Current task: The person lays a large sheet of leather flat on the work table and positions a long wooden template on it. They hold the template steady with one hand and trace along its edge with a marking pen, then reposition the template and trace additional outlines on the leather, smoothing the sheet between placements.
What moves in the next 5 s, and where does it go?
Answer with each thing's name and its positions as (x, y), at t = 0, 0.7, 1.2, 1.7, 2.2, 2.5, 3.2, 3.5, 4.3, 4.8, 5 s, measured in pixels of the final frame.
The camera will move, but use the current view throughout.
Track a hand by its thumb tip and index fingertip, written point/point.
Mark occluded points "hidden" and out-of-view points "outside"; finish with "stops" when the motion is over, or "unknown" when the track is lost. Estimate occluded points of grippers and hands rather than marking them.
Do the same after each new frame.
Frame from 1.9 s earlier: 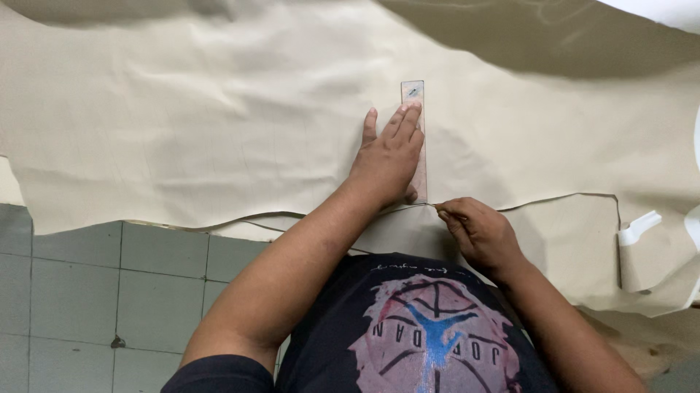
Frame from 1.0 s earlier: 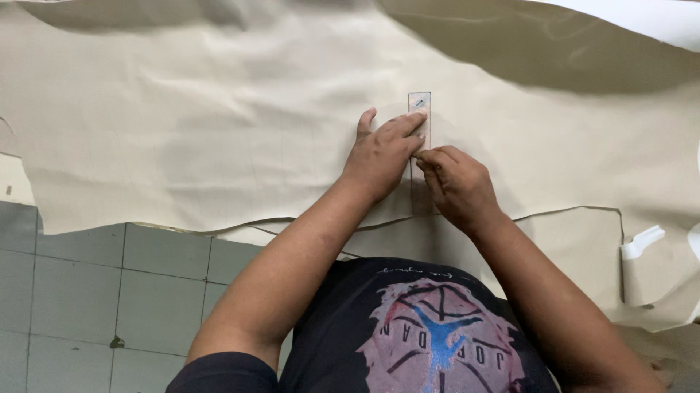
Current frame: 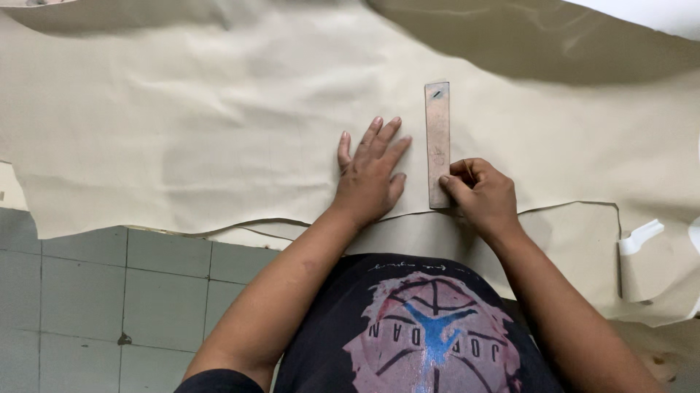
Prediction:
long wooden template strip: (439, 145) (434, 191) (430, 213) (426, 220) (421, 219) (415, 222) (415, 222) (415, 222) (415, 222) (415, 222) (405, 234)
thin gold marking pen: hidden hidden hidden (450, 252) (443, 253) (439, 228) (429, 167) (453, 169) (434, 307) (427, 327) (428, 321)
left hand: (401, 181)/(408, 141) (403, 220)/(421, 190) (411, 256)/(416, 216) (415, 265)/(416, 226) (412, 272)/(409, 226) (406, 274)/(405, 228) (405, 263)/(399, 239) (411, 267)/(406, 240) (399, 281)/(397, 243) (389, 295)/(392, 247) (388, 303)/(390, 245)
right hand: (445, 177)/(453, 172) (441, 223)/(451, 215) (434, 251)/(446, 241) (428, 256)/(440, 226) (422, 257)/(431, 225) (441, 226)/(435, 212) (426, 169)/(424, 165) (446, 167)/(448, 166) (437, 319)/(433, 308) (428, 329)/(424, 321) (442, 299)/(436, 285)

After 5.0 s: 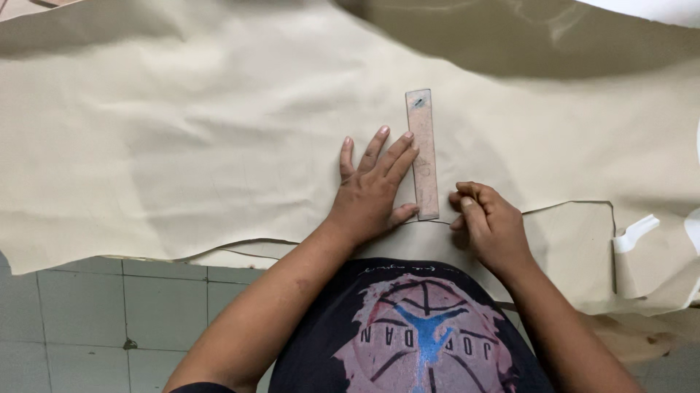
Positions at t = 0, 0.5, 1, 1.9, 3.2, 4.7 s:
long wooden template strip: (423, 155) (450, 168) (439, 184) (430, 211) (420, 212) (415, 228)
left hand: (414, 212)/(414, 151) (412, 220)/(417, 172) (413, 236)/(421, 192) (419, 249)/(417, 208) (410, 252)/(411, 215) (417, 285)/(416, 233)
right hand: (466, 201)/(459, 192) (459, 210)/(461, 207) (448, 228)/(456, 221) (436, 252)/(444, 227) (434, 257)/(438, 231) (448, 263)/(441, 240)

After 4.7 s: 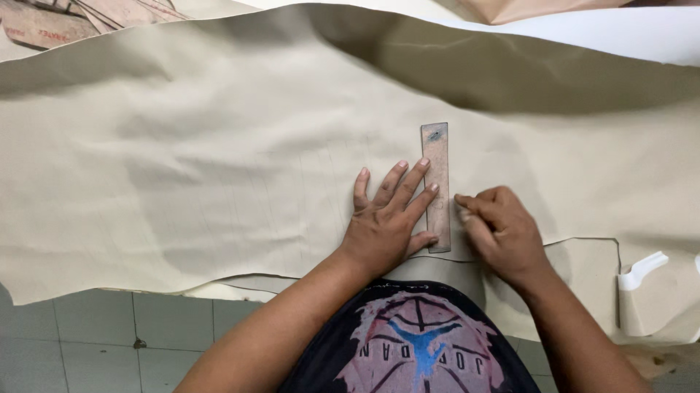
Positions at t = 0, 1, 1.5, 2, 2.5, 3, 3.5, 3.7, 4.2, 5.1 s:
long wooden template strip: (437, 188) (437, 188) (437, 188) (437, 188) (437, 188) (506, 199) (466, 264) (460, 280) (446, 281) (441, 285)
thin gold marking pen: hidden (464, 131) (464, 204) (464, 284) hidden hidden hidden hidden hidden hidden
left hand: (434, 239)/(434, 190) (430, 244)/(431, 196) (430, 245)/(431, 201) (425, 251)/(425, 200) (426, 262)/(423, 202) (413, 263)/(402, 216) (422, 297)/(414, 261) (446, 324)/(437, 274) (430, 312)/(430, 264) (426, 312)/(426, 264)
right hand: (464, 216)/(458, 195) (457, 127)/(464, 128) (461, 212)/(463, 208) (462, 286)/(462, 281) (468, 275)/(455, 270) (525, 259)/(514, 242) (483, 282)/(497, 250) (469, 287)/(482, 264) (468, 317)/(458, 262) (462, 320)/(454, 262)

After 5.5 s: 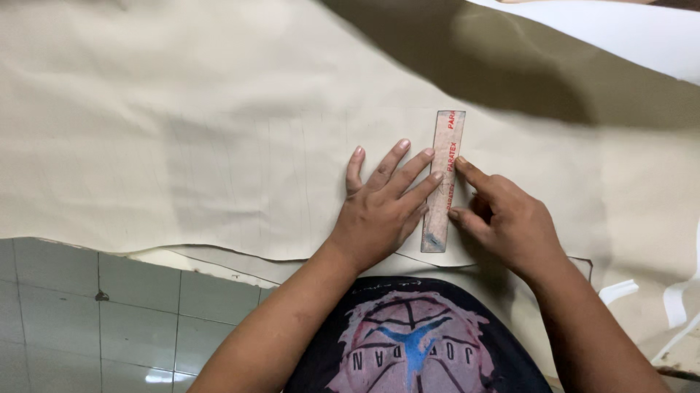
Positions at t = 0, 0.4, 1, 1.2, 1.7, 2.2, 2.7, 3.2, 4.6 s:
long wooden template strip: (442, 181) (444, 189) (452, 203) (452, 203) (452, 203) (452, 203) (452, 203) (452, 203) (472, 214)
thin gold marking pen: hidden hidden (506, 138) (490, 139) (507, 145) (477, 276) (478, 282) (456, 282) hidden
left hand: (429, 208)/(440, 174) (430, 238)/(439, 186) (434, 245)/(443, 191) (433, 248)/(443, 196) (427, 245)/(445, 195) (438, 243)/(453, 197) (439, 238)/(453, 186) (439, 239)/(452, 183) (444, 260)/(457, 210)
right hand: (455, 216)/(459, 160) (455, 222)/(459, 169) (508, 142)/(501, 134) (488, 139)/(484, 134) (502, 143)/(507, 145) (475, 288)/(476, 277) (480, 291)/(477, 281) (459, 293)/(456, 281) (467, 292)/(483, 228)

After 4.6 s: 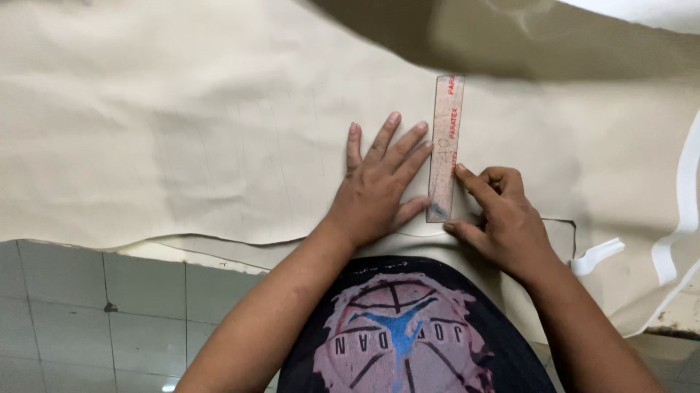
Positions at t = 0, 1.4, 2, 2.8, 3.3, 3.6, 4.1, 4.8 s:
thin gold marking pen: hidden hidden hidden hidden (492, 94) (480, 95) (493, 94) (471, 235)
left hand: (424, 199)/(432, 150) (419, 192)/(434, 162) (430, 200)/(433, 154) (436, 215)/(434, 160) (439, 213)/(447, 147) (440, 218)/(446, 150) (439, 213)/(447, 147) (433, 209)/(441, 142)
right hand: (449, 230)/(459, 166) (456, 233)/(460, 178) (451, 226)/(457, 166) (456, 230)/(458, 174) (485, 94)/(479, 88) (473, 98)/(467, 91) (485, 94)/(487, 92) (471, 245)/(467, 231)

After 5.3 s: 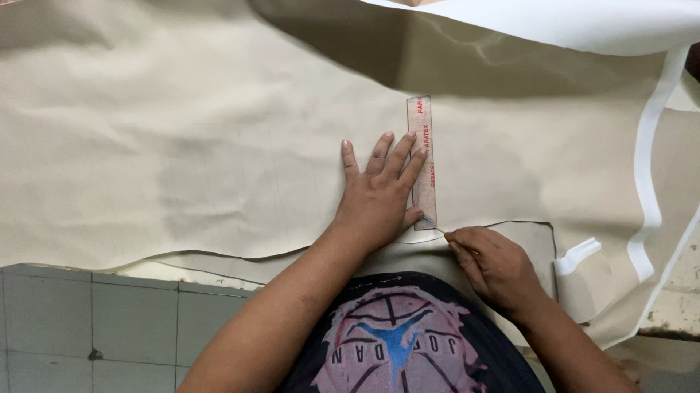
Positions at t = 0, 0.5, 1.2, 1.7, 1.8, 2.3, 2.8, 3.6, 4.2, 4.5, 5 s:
long wooden template strip: (422, 163) (422, 163) (418, 162) (450, 165) (464, 175) (476, 210) (452, 217) (399, 303) (402, 246) (379, 267) (377, 272)
thin gold marking pen: (456, 240) (440, 238) hidden hidden hidden hidden hidden (433, 292) (425, 297) (420, 300) (414, 304)
left hand: (420, 215)/(420, 151) (422, 211)/(421, 144) (314, 237)/(292, 202) (295, 238)/(275, 207) (295, 241)/(274, 208) outside outside (394, 303)/(399, 275) (337, 275)/(341, 258) (364, 298)/(364, 263) (372, 310)/(367, 262)
right hand: (452, 248)/(451, 237) (441, 247)/(435, 235) (405, 218)/(439, 173) (450, 211)/(479, 192) (457, 221)/(481, 210) (458, 247)/(487, 237) (436, 260)/(464, 240) (441, 265)/(452, 218) (416, 276)/(425, 262) (394, 295)/(406, 279) (393, 305)/(410, 288)

